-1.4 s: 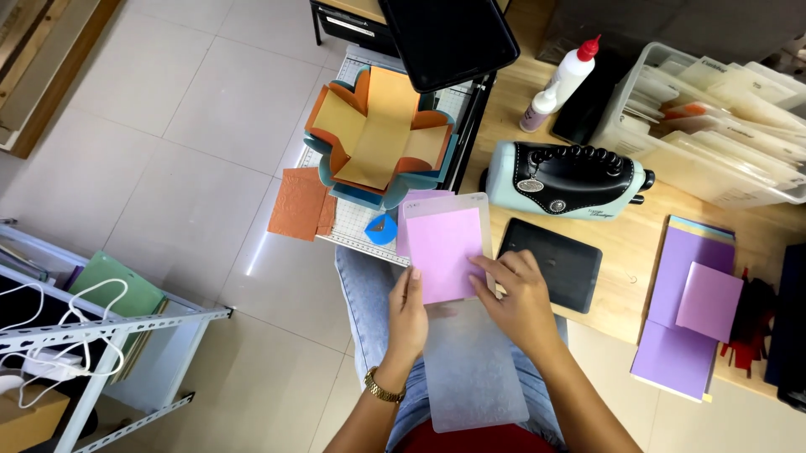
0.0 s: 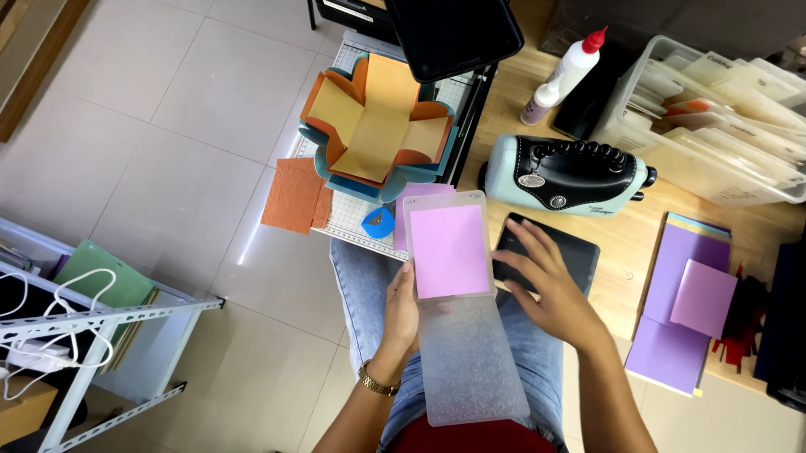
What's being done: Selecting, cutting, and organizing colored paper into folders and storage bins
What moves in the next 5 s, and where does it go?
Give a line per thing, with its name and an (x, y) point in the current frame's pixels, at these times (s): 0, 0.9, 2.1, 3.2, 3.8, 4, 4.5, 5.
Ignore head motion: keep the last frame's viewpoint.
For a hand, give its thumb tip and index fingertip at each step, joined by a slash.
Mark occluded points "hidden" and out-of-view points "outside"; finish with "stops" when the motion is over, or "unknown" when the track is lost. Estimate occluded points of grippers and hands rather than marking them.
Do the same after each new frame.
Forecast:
translucent plastic embossing folder: (461, 306) (482, 266) (670, 310) hidden hidden hidden hidden hidden
pink paper square: (450, 250) (482, 271) (662, 303) hidden hidden hidden hidden hidden
black cutting plate: (554, 260) (554, 260) (560, 261) (557, 268) (546, 280) (542, 296) (554, 270) (550, 266)
left hand: (405, 259)/(424, 252) (445, 279)/(458, 279) (528, 305)/(557, 231) (523, 308)/(565, 244) (519, 311)/(567, 264) (516, 333)/(563, 280) (530, 271)/(504, 247) (527, 270)/(498, 237)
right hand: (503, 285)/(490, 251) (508, 268)/(514, 247) (693, 349)/(700, 343) (579, 287)/(587, 279) (569, 308)/(560, 313) (546, 311)/(550, 303) (561, 283)/(570, 277) (565, 280)/(575, 276)

